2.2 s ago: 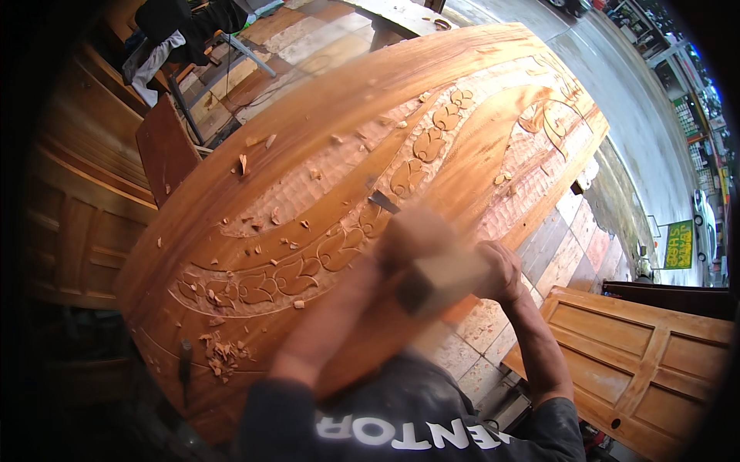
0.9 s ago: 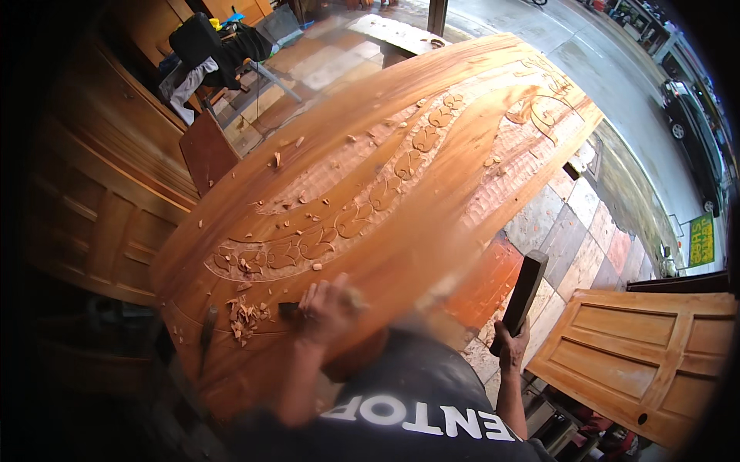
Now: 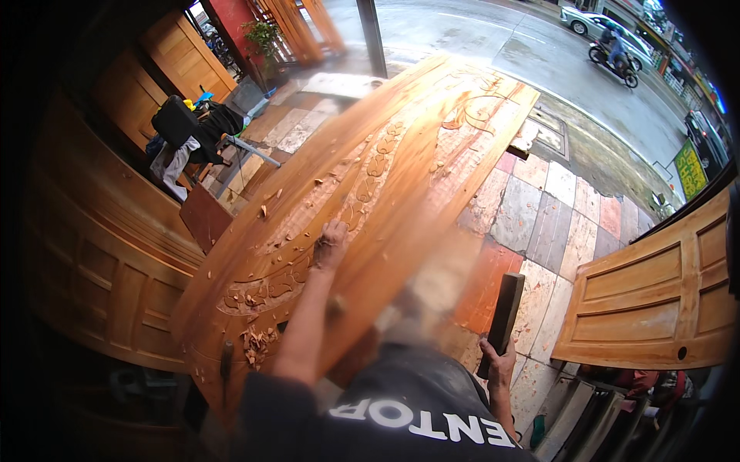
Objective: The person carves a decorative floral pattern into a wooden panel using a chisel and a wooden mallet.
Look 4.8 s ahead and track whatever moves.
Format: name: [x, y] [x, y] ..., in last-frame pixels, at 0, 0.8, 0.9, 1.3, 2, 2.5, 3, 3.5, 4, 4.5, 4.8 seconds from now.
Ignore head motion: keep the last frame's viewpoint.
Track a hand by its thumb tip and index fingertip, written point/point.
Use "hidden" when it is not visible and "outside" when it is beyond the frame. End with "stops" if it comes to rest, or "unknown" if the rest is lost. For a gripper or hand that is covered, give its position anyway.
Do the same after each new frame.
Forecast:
wooden block mallet: [502, 323] [493, 311] [491, 314] [491, 306] [489, 285] [491, 290] [527, 301] [552, 300] [548, 280] [505, 269] [503, 284]
left hand: [346, 234]/[345, 229] [362, 211]/[358, 210] [340, 202]/[338, 204] [317, 181]/[297, 178] [411, 153]/[407, 139] [386, 177]/[380, 159] [438, 176]/[429, 159] [427, 191]/[417, 171] [489, 279]/[487, 258] [370, 311]/[354, 287] [364, 317]/[346, 291]
right hand: [482, 341]/[494, 335] [475, 333]/[488, 325] [473, 335]/[486, 326] [475, 325]/[485, 324] [473, 307]/[489, 301] [475, 311]/[489, 304] [509, 322]/[519, 315] [536, 321]/[543, 313] [537, 303]/[538, 293] [504, 309]/[511, 280] [490, 324]/[499, 304]

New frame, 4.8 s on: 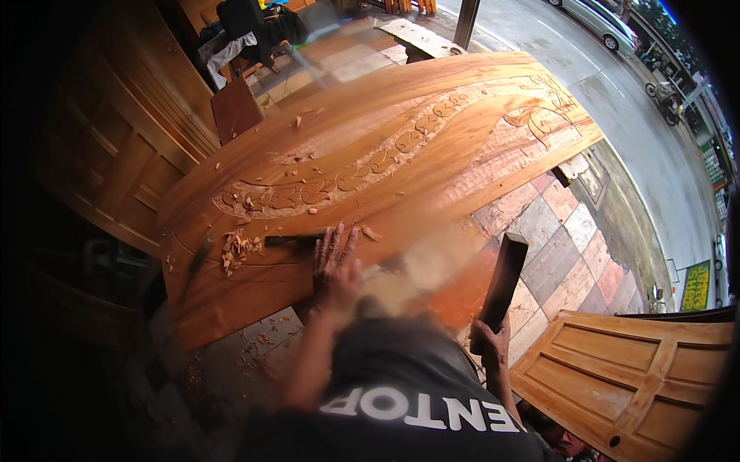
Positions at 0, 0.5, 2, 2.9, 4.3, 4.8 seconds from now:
wooden block mallet: [501, 289] [460, 289] [391, 234] [392, 231] [394, 229] [420, 272]
flat chisel with wooden handle: [310, 239] [303, 229] [359, 177] [360, 168] [358, 167] [358, 176]
left hand: [357, 262]/[352, 229] [342, 242]/[342, 221] [391, 211]/[388, 202] [389, 193]/[384, 188] [389, 196]/[387, 193] [386, 211]/[384, 205]
right hand: [473, 321]/[487, 306] [424, 324]/[446, 308] [409, 241]/[424, 217] [420, 219]/[419, 198] [423, 223]/[421, 202] [418, 241]/[428, 215]

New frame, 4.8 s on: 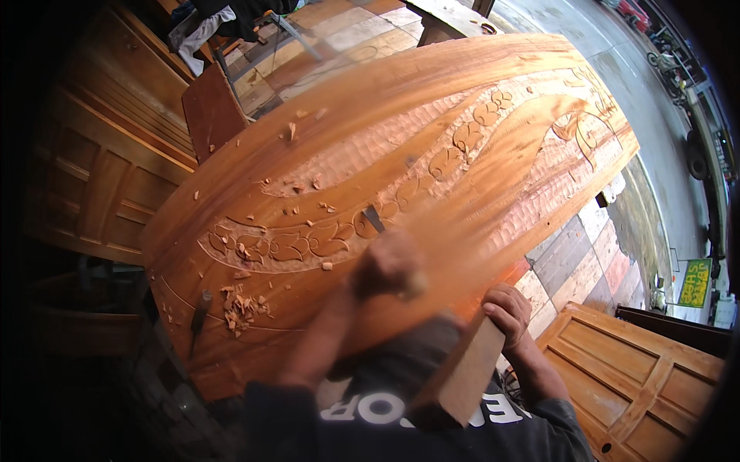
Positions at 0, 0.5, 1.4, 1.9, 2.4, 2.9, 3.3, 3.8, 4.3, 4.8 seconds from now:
wooden block mallet: [465, 364] [414, 302] [428, 319] [411, 298] [448, 364] [415, 316] [425, 325] [448, 356] [417, 341] [402, 349]
flat chisel with wooden handle: [391, 246] [384, 238] [385, 249] [372, 246] [381, 255] [376, 251] [373, 254] [369, 264] [373, 260] [365, 257]
left hand: [420, 269]/[419, 264] [415, 268]/[416, 263] [412, 271]/[412, 265] [410, 263]/[406, 261] [409, 275]/[409, 270] [409, 272]/[405, 265] [405, 269]/[399, 269] [402, 281]/[398, 279] [396, 280]/[392, 277] [391, 278]/[389, 272]
right hand: [460, 316]/[479, 296] [456, 290]/[450, 270] [457, 294]/[455, 276] [450, 291]/[448, 270] [452, 310]/[458, 293] [446, 294]/[445, 275] [453, 304]/[455, 286] [448, 319]/[464, 298] [440, 306]/[434, 292] [434, 308]/[429, 296]

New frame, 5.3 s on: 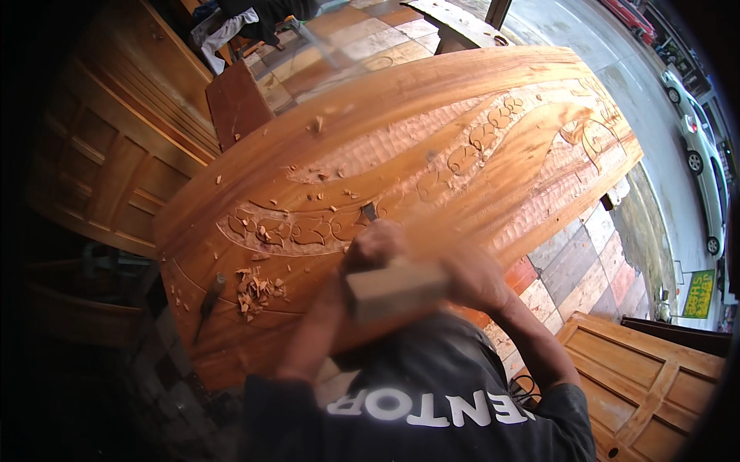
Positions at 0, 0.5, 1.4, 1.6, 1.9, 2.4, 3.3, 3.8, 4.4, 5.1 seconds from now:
wooden block mallet: [407, 289] [444, 327] [419, 341] [396, 302] [416, 284] [459, 336] [420, 279] [515, 198] [497, 99] [367, 101]
flat chisel with wooden handle: [377, 234] [387, 242] [374, 246] [368, 241] [335, 208] [392, 244] [354, 215] [341, 195] [368, 151] [375, 158]
left hand: [415, 258]/[410, 253] [423, 265]/[419, 258] [401, 268]/[397, 263] [396, 264]/[392, 259] [374, 208]/[362, 205] [418, 259]/[414, 256] [383, 211]/[375, 208] [364, 180]/[346, 175] [352, 108]/[350, 115] [374, 117]/[365, 121]
right hand: [446, 284]/[441, 259] [458, 306]/[466, 284] [445, 295]/[440, 277] [439, 284]/[432, 265] [448, 275]/[452, 252] [463, 321]/[480, 303] [450, 279]/[454, 259] [502, 239]/[512, 207] [498, 138]/[498, 111] [406, 100]/[367, 80]

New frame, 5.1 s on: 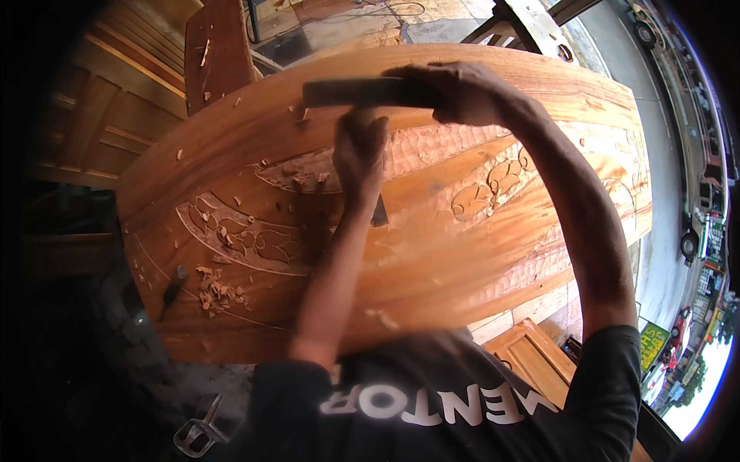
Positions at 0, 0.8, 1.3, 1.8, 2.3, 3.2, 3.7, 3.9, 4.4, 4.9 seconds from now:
wooden block mallet: [382, 94] [418, 47] [403, 70] [366, 89] [374, 46] [311, 110] [411, 42] [373, 87] [431, 49] [407, 91]
flat chisel with wooden handle: [371, 173] [367, 168] [348, 176] [352, 175] [342, 176] [329, 188] [344, 173] [344, 173] [353, 173] [362, 180]
left hand: [385, 119]/[372, 117] [383, 118]/[371, 110] [362, 119]/[359, 115] [360, 120]/[349, 118] [347, 119]/[335, 113] [319, 136]/[311, 133] [358, 125]/[341, 115] [365, 128]/[353, 118] [377, 128]/[368, 122] [389, 143]/[384, 131]
right hand: [435, 105]/[391, 64] [434, 98]/[424, 40] [445, 123]/[424, 63] [422, 105]/[376, 67] [400, 101]/[392, 35] [371, 102]/[323, 68] [396, 88]/[395, 24] [416, 118]/[394, 66] [427, 106]/[420, 60] [446, 138]/[426, 85]

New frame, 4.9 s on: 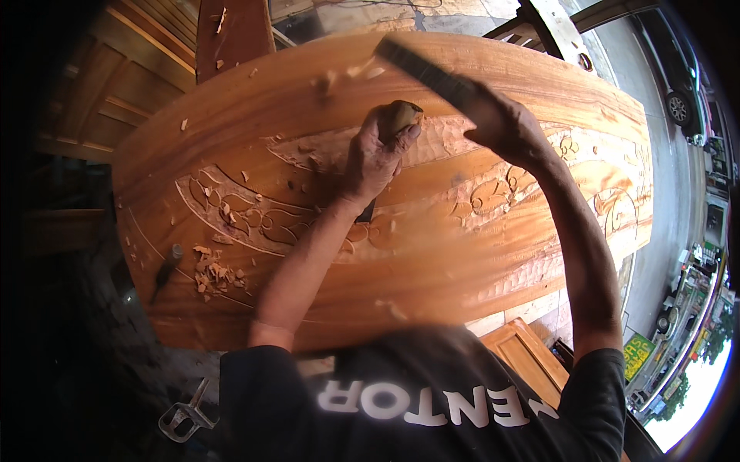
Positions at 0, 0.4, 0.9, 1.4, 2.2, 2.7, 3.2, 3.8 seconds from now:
wooden block mallet: [437, 79] [471, 63] [383, 65] [387, 61] [523, 200] [540, 197] [542, 196] [521, 187]
flat chisel with wooden handle: [383, 165] [348, 157] [354, 157] [353, 159] [366, 241] [463, 280] [354, 289] [395, 314]
left hand: [416, 129]/[409, 116] [357, 95]/[361, 99] [368, 105]/[372, 103] [366, 114]/[363, 118] [389, 225]/[414, 186] [465, 258]/[492, 235] [362, 279]/[383, 239] [399, 315]/[407, 289]
right hand: [472, 130]/[458, 75] [474, 133]/[491, 72] [425, 100]/[406, 47] [430, 110]/[407, 55] [494, 238]/[518, 207] [517, 233]/[531, 208] [526, 228]/[533, 202] [522, 221]/[537, 183]

